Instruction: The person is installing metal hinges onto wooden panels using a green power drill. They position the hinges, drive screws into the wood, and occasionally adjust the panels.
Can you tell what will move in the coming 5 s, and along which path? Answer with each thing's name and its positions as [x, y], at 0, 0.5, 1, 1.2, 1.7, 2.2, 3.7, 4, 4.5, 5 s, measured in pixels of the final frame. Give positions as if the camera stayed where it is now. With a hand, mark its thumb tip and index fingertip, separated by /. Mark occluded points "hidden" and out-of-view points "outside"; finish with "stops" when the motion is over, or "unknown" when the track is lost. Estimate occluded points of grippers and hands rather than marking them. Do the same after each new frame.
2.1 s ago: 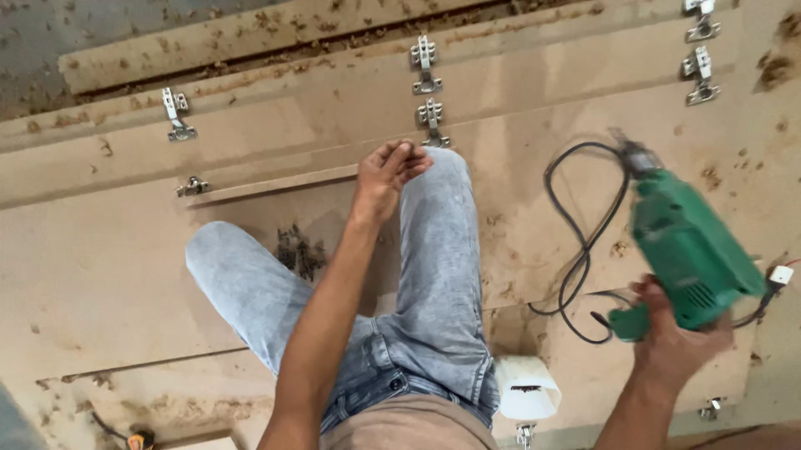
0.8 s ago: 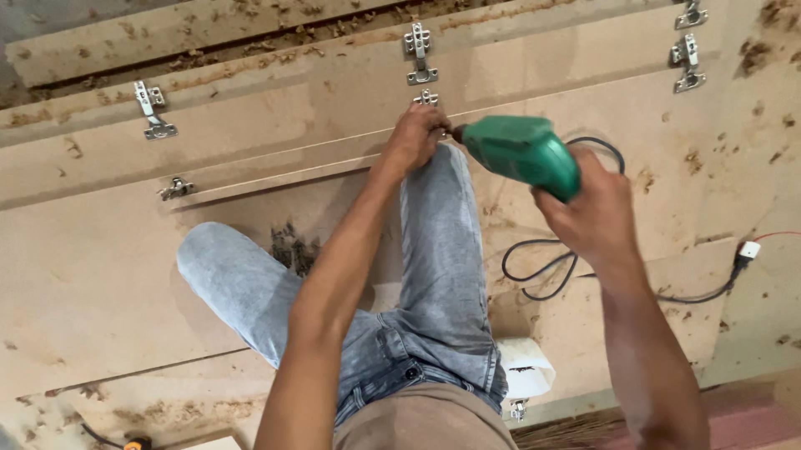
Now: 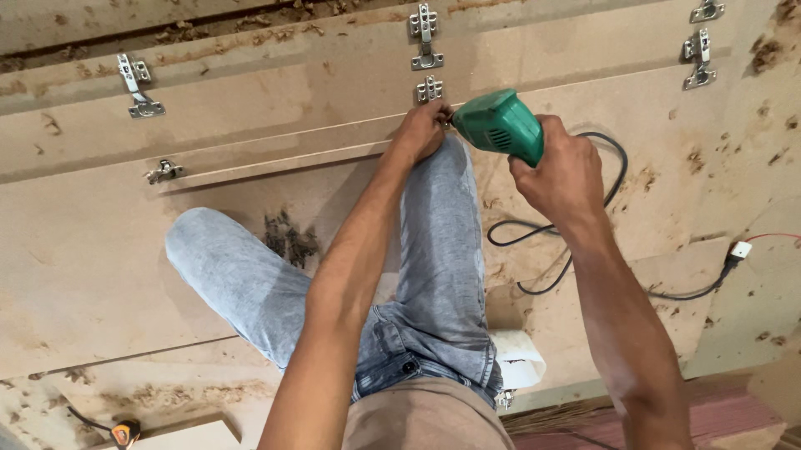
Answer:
green power drill: [498, 125] [495, 127] [494, 125] [493, 123] [499, 134] [507, 142] [529, 175] [524, 196] [503, 233] [496, 204]
left hand: [436, 120]/[448, 112] [435, 123]/[449, 111] [435, 119]/[449, 112] [439, 109]/[451, 101] [512, 107]/[522, 96] [526, 126]/[527, 115] [256, 196]/[259, 197] [263, 199]/[265, 200] [372, 165]/[379, 160] [378, 139]/[392, 143]
right hand: [517, 158]/[537, 122] [514, 161]/[532, 123] [512, 159]/[529, 122] [509, 157]/[527, 112] [506, 165]/[519, 104] [509, 178]/[530, 122] [531, 221]/[552, 182] [523, 237]/[547, 202] [505, 281]/[523, 244] [500, 251]/[518, 217]

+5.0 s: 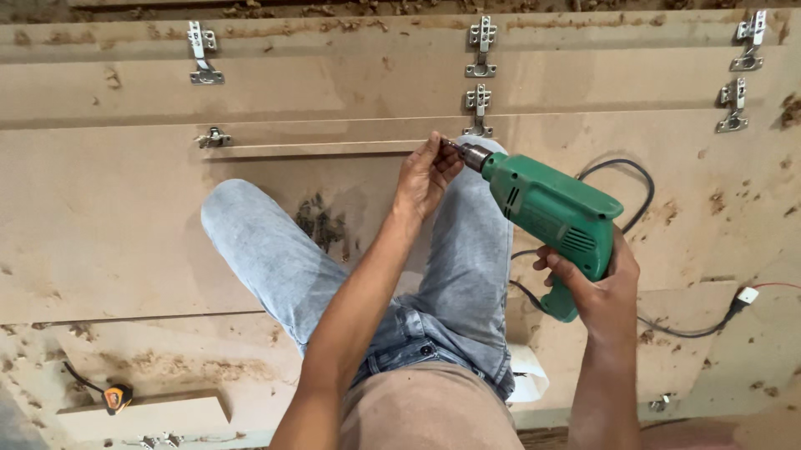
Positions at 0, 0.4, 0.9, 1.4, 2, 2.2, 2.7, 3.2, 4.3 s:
green power drill: [553, 210] [550, 188] [534, 159] [519, 134] [516, 129] [516, 127] [524, 140] [517, 141] [518, 145]
left hand: [432, 137]/[443, 143] [459, 123]/[468, 134] [451, 128]/[458, 116] [459, 136]/[472, 125] [459, 138]/[473, 127] [456, 139]/[470, 127] [515, 102]/[518, 79] [538, 116]/[541, 114] [518, 112]/[521, 105]
right hand: [553, 255]/[571, 225] [556, 232]/[587, 192] [537, 194]/[571, 148] [526, 171]/[552, 121] [526, 165]/[548, 114] [526, 162]/[549, 112] [527, 168]/[543, 111] [542, 186]/[555, 132] [517, 172]/[533, 117]

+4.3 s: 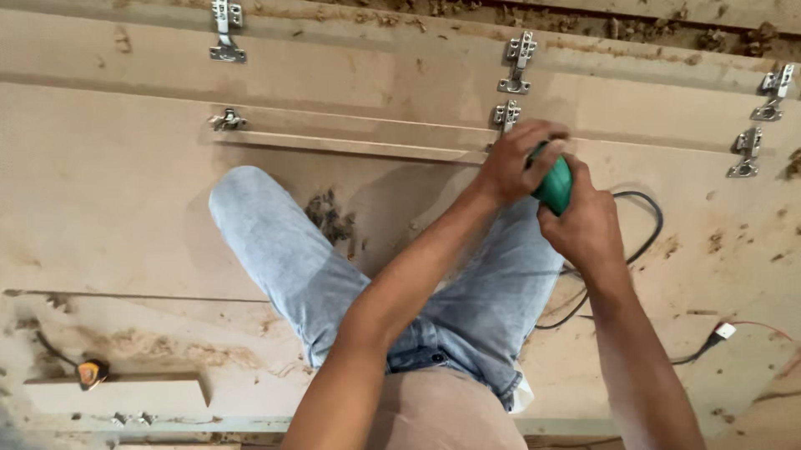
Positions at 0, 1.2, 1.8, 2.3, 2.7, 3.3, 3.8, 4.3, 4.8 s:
green power drill: [551, 177] [570, 153] [568, 149] [562, 141] [623, 181] [618, 199] [593, 115] [593, 99] [585, 95]
left hand: [557, 146]/[559, 138] [446, 180]/[461, 146] [445, 181]/[461, 145] [449, 180]/[461, 146] [444, 183]/[460, 147] [442, 183]/[456, 149] [518, 112]/[541, 82] [567, 74]/[570, 65] [597, 71]/[599, 53]
right hand: [546, 205]/[570, 153] [574, 191]/[605, 144] [573, 188]/[607, 139] [570, 178]/[600, 128] [620, 219]/[656, 176] [614, 230]/[649, 197] [597, 148]/[631, 101] [597, 136]/[627, 88] [596, 136]/[622, 91]

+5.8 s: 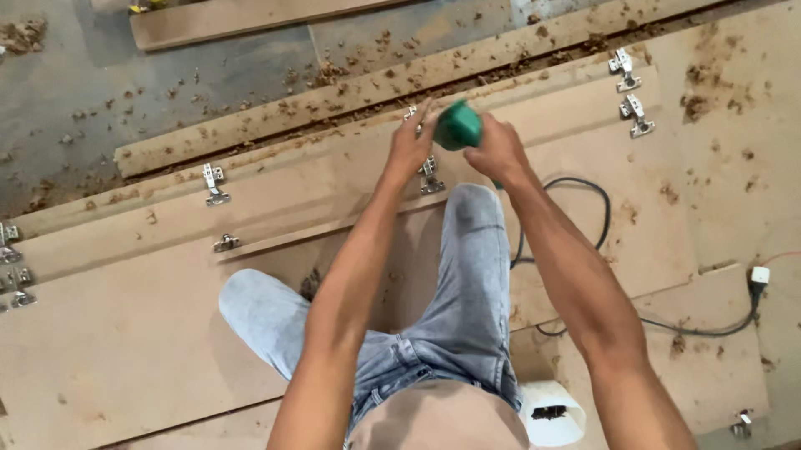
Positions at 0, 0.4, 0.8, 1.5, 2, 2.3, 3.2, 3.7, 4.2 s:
green power drill: [458, 127] [584, 236] [582, 278] [571, 284] [571, 284] [571, 284] [591, 303] [635, 318] hidden
narrow wooden strip: [332, 226] [332, 226] [332, 226] [332, 226] [332, 226] [332, 226] [394, 248] [511, 202] [497, 208]
metal cabinet hinge: [227, 243] [227, 243] [227, 243] [227, 243] [223, 241] [226, 218] [224, 232] stops
left hand: [433, 123]/[429, 108] [360, 220]/[360, 213] [373, 285]/[373, 276] [368, 279]/[341, 271] [252, 234]/[220, 243] [243, 220]/[220, 217] [385, 242]/[384, 235] [497, 214]/[502, 202] [365, 272]/[335, 271]
right hand: [469, 154]/[474, 128] [577, 257]/[592, 251] [577, 293]/[578, 293] [464, 271]/[467, 252] [407, 259]/[402, 237] [408, 260]/[404, 236] [533, 282]/[554, 255] [617, 319]/[650, 309] [571, 276]/[597, 255]

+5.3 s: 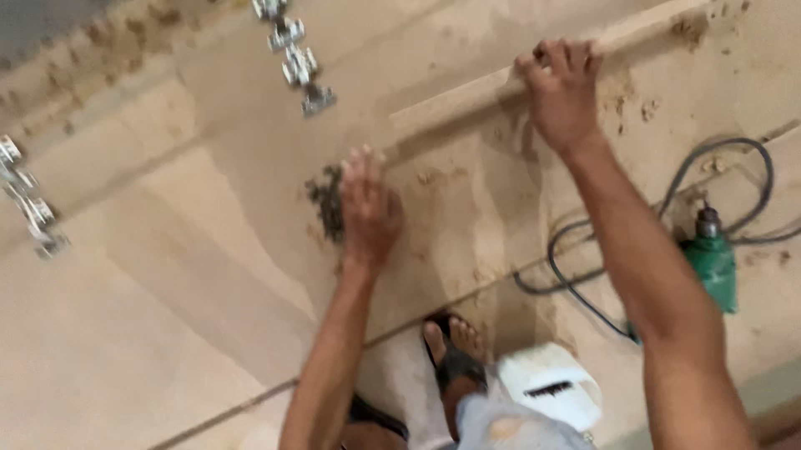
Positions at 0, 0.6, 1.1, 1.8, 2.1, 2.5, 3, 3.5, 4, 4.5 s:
green power drill: [710, 269] [732, 246] [720, 258] outside outside outside outside stops
narrow wooden strip: [538, 81] [500, 72] [571, 39] [589, 33] [583, 30] [575, 48] [554, 44] stops
black power cord: [582, 256] [582, 256] [582, 256] [582, 256] [582, 256] [582, 256] [582, 256] [718, 181] [741, 123] outside
left hand: [388, 183]/[376, 152] [552, 104]/[566, 63] [572, 97]/[570, 48] [569, 103]/[570, 53] [566, 102]/[565, 55] [556, 121]/[551, 84] [540, 122]/[537, 82] [568, 240]/[544, 257] [661, 239]/[663, 255] outside
right hand: [530, 72]/[523, 62] [661, 254]/[741, 235] [671, 273]/[734, 248] outside unknown

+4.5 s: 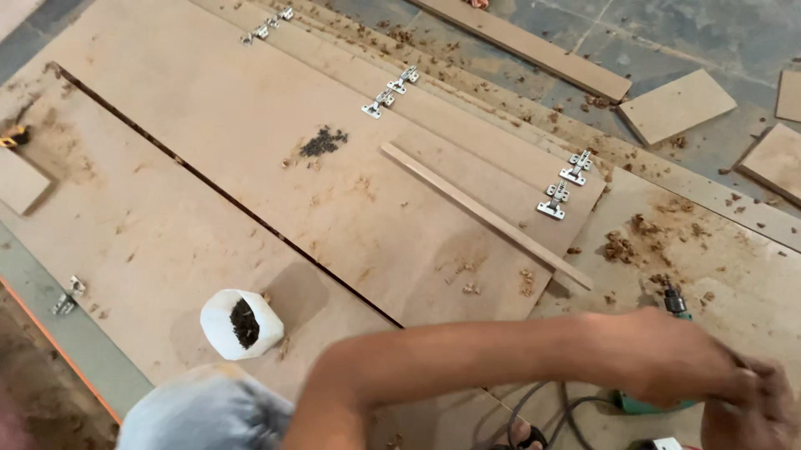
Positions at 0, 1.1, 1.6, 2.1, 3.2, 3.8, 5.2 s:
green power drill: [676, 312] [679, 325] [675, 333] [688, 312] stops
metal cabinet hinge: [553, 200] [553, 200] [553, 200] [553, 200] [556, 193] [556, 192] [495, 144]
black power cord: [557, 402] [600, 414] stops
left hand: [694, 399]/[713, 400] [505, 261]/[466, 218] [508, 261]/[469, 227] [511, 257]/[483, 231] [523, 232]/[533, 207] [523, 229]/[530, 208] [503, 231]/[515, 215]
right hand: [703, 350]/[716, 334] [653, 348]/[703, 329] [652, 353]/[700, 340] [618, 233]/[628, 223] [556, 197]/[574, 177] [555, 196]/[573, 175] [522, 155]/[523, 151]

